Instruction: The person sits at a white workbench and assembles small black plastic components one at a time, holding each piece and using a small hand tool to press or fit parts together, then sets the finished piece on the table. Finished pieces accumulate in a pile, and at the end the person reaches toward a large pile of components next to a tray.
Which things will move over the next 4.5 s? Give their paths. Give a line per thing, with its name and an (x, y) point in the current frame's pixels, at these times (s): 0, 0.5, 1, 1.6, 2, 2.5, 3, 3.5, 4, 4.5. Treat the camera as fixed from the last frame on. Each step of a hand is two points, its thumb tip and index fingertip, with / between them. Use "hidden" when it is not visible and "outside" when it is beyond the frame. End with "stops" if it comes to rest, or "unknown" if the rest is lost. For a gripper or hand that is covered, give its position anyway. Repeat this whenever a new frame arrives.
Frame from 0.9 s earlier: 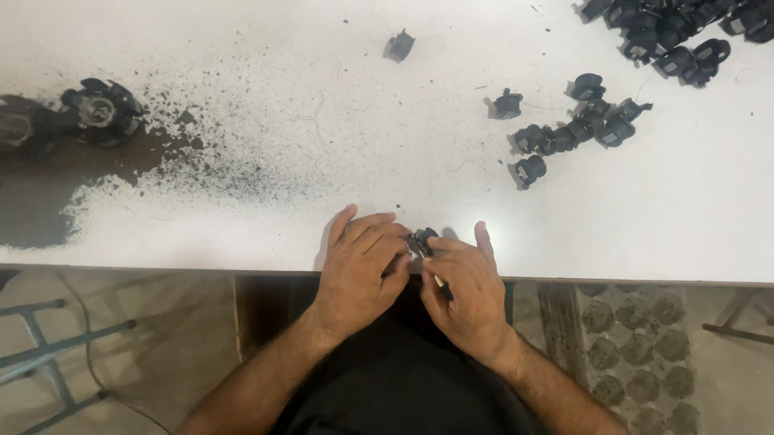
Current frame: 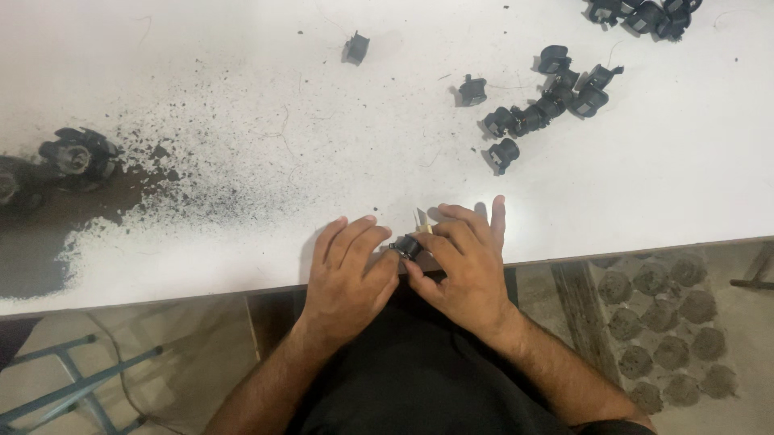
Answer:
small black plastic coil component: (408, 247) (407, 251) (414, 254) (543, 143) stops
small black plastic coil component: (356, 48) (356, 48) (356, 48) (356, 48) (368, 76) (407, 229) (409, 235) (409, 232) (409, 228) (409, 235)
small knife with cream handle: (423, 225) (423, 226) (427, 277) (498, 193) (466, 203) (434, 210) (431, 213) (432, 216) (432, 217) (435, 258)
left hand: (395, 264)/(393, 254) (389, 261)/(383, 257) (404, 268)/(391, 266) (368, 149)/(348, 129) (375, 81)/(357, 73) (408, 268)/(398, 251) (398, 250)/(407, 210) (398, 255)/(382, 224) (381, 270)/(371, 250) (404, 260)/(395, 235)
right hand: (410, 265)/(417, 237) (416, 268)/(417, 241) (425, 281)/(428, 275) (497, 209)/(502, 200) (471, 223)/(459, 213) (419, 250)/(424, 218) (419, 251)/(425, 227) (420, 249)/(431, 230) (418, 250)/(431, 231) (432, 264)/(443, 256)

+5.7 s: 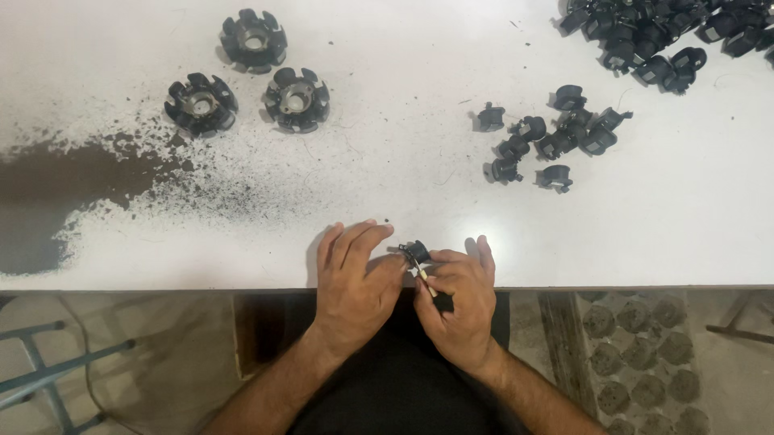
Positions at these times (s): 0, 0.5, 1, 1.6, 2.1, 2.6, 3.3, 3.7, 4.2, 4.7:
small black plastic coil component: (415, 253) (412, 253) (415, 248) (413, 254) (407, 261) (405, 262) (415, 263) (410, 265) (419, 269) (422, 271)
small knife with cream handle: (426, 279) (425, 280) (445, 261) (434, 235) (424, 241) (424, 241) (434, 243) (429, 242) (439, 290) (428, 289)
left hand: (404, 267)/(402, 258) (400, 271)/(400, 267) (398, 264)/(391, 233) (389, 265)/(388, 259) (392, 259)/(390, 252) (388, 277)/(390, 271) (410, 270)/(407, 257) (395, 263)/(391, 261) (400, 277)/(391, 277) (409, 282)/(401, 279)
right hand: (421, 282)/(431, 284) (421, 284)/(430, 289) (444, 269)/(444, 265) (414, 272)/(426, 248) (409, 283)/(416, 257) (407, 283)/(417, 255) (416, 285)/(426, 261) (414, 286)/(422, 260) (432, 294)/(441, 284) (422, 299)/(427, 293)

